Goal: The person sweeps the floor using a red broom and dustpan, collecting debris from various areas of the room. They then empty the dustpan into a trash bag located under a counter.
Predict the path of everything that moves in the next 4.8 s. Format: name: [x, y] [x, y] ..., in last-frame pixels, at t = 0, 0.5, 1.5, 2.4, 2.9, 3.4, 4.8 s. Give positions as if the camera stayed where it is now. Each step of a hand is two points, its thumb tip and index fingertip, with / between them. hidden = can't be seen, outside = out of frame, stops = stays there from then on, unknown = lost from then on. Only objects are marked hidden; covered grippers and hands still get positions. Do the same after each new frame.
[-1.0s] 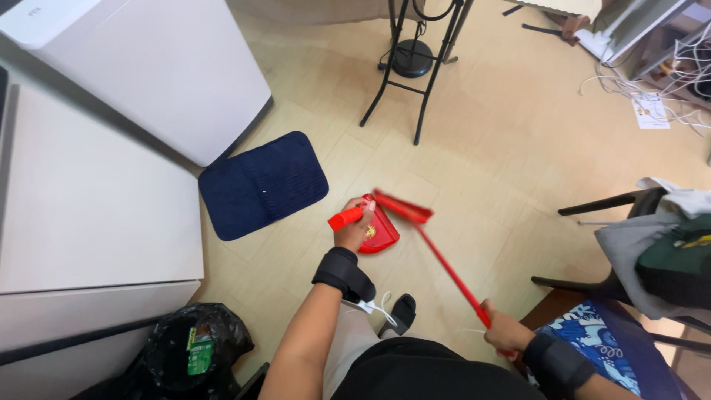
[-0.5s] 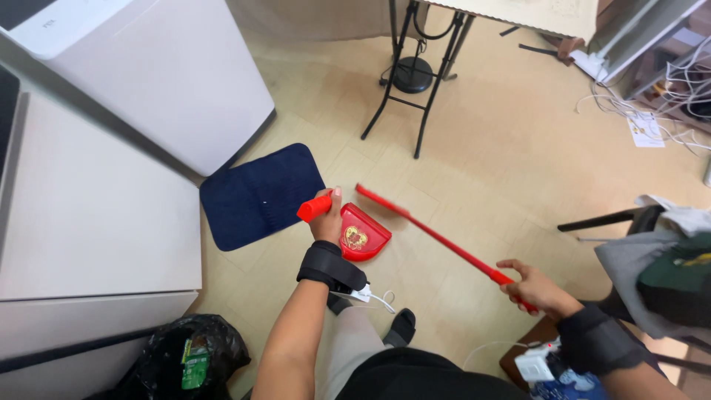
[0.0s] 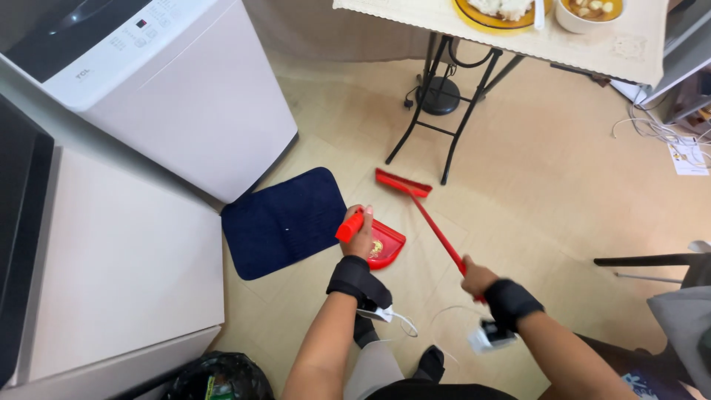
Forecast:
red broom: [429, 219] [469, 277] [528, 227] [388, 111] [406, 69] [396, 104] [435, 177]
red long-handled dustpan: [377, 241] [384, 218] [442, 209] [363, 135] [325, 80] [323, 78] [342, 211]
left hand: [371, 208]/[365, 210] [401, 193]/[393, 195] [421, 200]/[417, 204] [342, 118]/[339, 124] [324, 66]/[322, 73] [325, 50]/[323, 59] [330, 199]/[324, 206]
right hand: [470, 279]/[466, 261] [550, 348]/[543, 322] [614, 288]/[598, 266] [466, 138]/[453, 128] [429, 94]/[428, 84] [459, 115]/[445, 110] [556, 161]/[550, 160]

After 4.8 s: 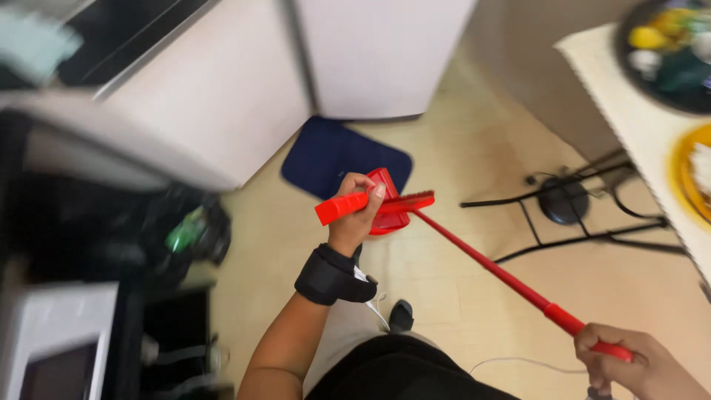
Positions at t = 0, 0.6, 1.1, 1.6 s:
red broom: [480, 258] [197, 384] outside outside
red long-handled dustpan: [380, 204] [185, 385] outside outside
left hand: [382, 186]/[372, 186] [170, 371]/[161, 379] outside outside
right hand: [595, 361]/[591, 354] [206, 383]/[212, 360] outside outside

